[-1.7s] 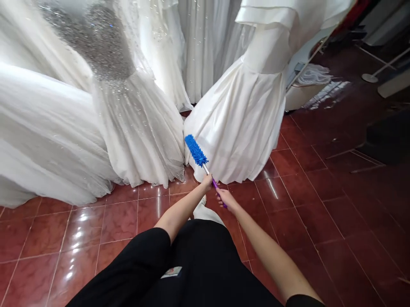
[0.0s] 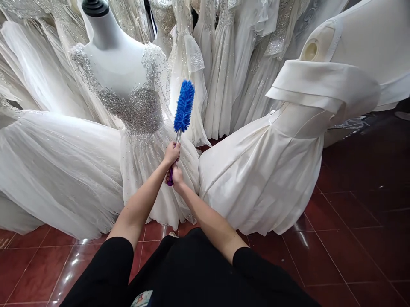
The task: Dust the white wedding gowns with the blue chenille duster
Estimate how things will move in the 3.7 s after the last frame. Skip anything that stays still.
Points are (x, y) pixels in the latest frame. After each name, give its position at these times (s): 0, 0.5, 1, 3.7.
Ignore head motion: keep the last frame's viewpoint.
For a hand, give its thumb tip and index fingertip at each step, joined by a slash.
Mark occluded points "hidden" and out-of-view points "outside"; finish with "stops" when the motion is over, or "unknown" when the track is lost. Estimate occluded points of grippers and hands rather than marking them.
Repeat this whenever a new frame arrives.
blue chenille duster with purple handle: (182, 120) (172, 141) (165, 123) (86, 112)
left hand: (179, 143)/(177, 147) (175, 157)/(173, 161) (168, 156)/(166, 160) (114, 141)/(120, 146)
right hand: (173, 160)/(171, 169) (169, 174)/(168, 182) (160, 174)/(160, 184) (128, 166)/(130, 172)

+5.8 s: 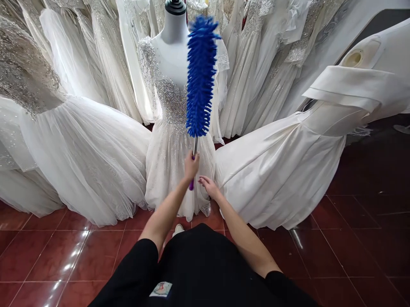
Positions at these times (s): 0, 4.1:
blue chenille duster with purple handle: (199, 107) (164, 118)
left hand: (196, 149)/(193, 155) (180, 168)/(178, 164)
right hand: (201, 177)/(200, 178) (175, 143)/(173, 146)

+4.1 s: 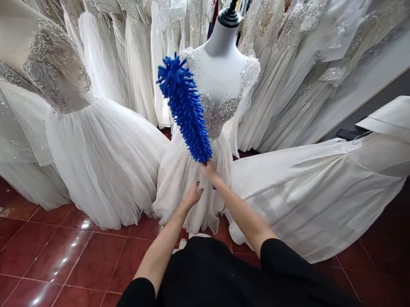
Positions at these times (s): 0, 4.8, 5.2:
blue chenille duster with purple handle: (194, 132) (153, 175) (166, 165)
right hand: (203, 161)/(200, 163) (154, 197)/(156, 198) (186, 205)/(186, 205)

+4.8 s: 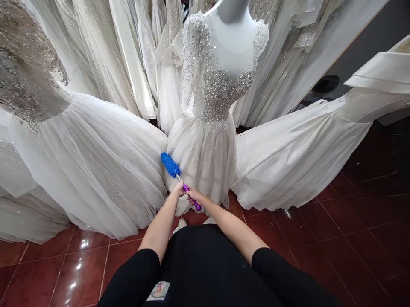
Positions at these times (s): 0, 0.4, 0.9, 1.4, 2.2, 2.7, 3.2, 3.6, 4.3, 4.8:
blue chenille duster with purple handle: (174, 171) (187, 156) (220, 157) (216, 179) (216, 181) (201, 159) (196, 190) (187, 184) (217, 160) (217, 184)
right hand: (183, 192)/(186, 192) (220, 189)/(219, 189) (259, 185)/(254, 182) (258, 188)/(252, 185) (253, 185)/(248, 183) (241, 180)/(235, 177) (227, 206)/(226, 206) (229, 198)/(226, 195) (264, 188)/(258, 184) (268, 194)/(263, 191)

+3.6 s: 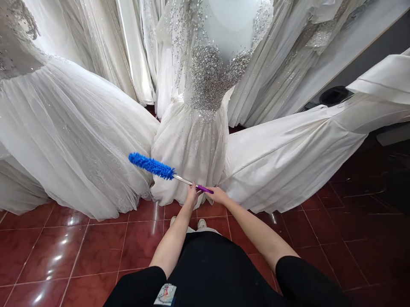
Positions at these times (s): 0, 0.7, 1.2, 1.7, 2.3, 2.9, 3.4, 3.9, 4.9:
blue chenille duster with purple handle: (165, 172) (200, 152) (196, 177) (221, 138) (212, 131) (220, 148) (218, 151) (224, 140) (230, 146)
left hand: (195, 182)/(195, 182) (234, 173)/(231, 174) (232, 183)/(230, 185) (263, 152)/(262, 154) (244, 142)/(248, 140) (242, 159)/(249, 150) (242, 168)/(243, 156) (246, 159)/(248, 146) (242, 201)/(234, 191)
right hand: (206, 193)/(204, 190) (242, 187)/(238, 182) (246, 194)/(242, 190) (263, 157)/(263, 155) (249, 146)/(250, 145) (255, 155)/(254, 154) (259, 155)/(258, 154) (262, 156)/(260, 156) (248, 187)/(250, 191)

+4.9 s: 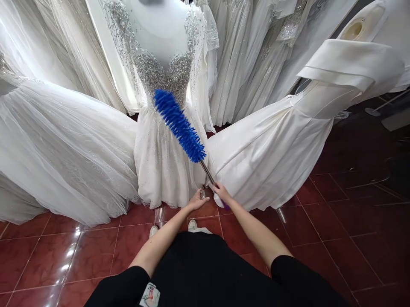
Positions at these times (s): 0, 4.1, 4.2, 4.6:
blue chenille duster with purple handle: (192, 145) (207, 149) (207, 149) (232, 128)
right hand: (210, 183)/(214, 187) (202, 167)/(201, 169) (202, 168)/(201, 171) (202, 163)/(201, 163)

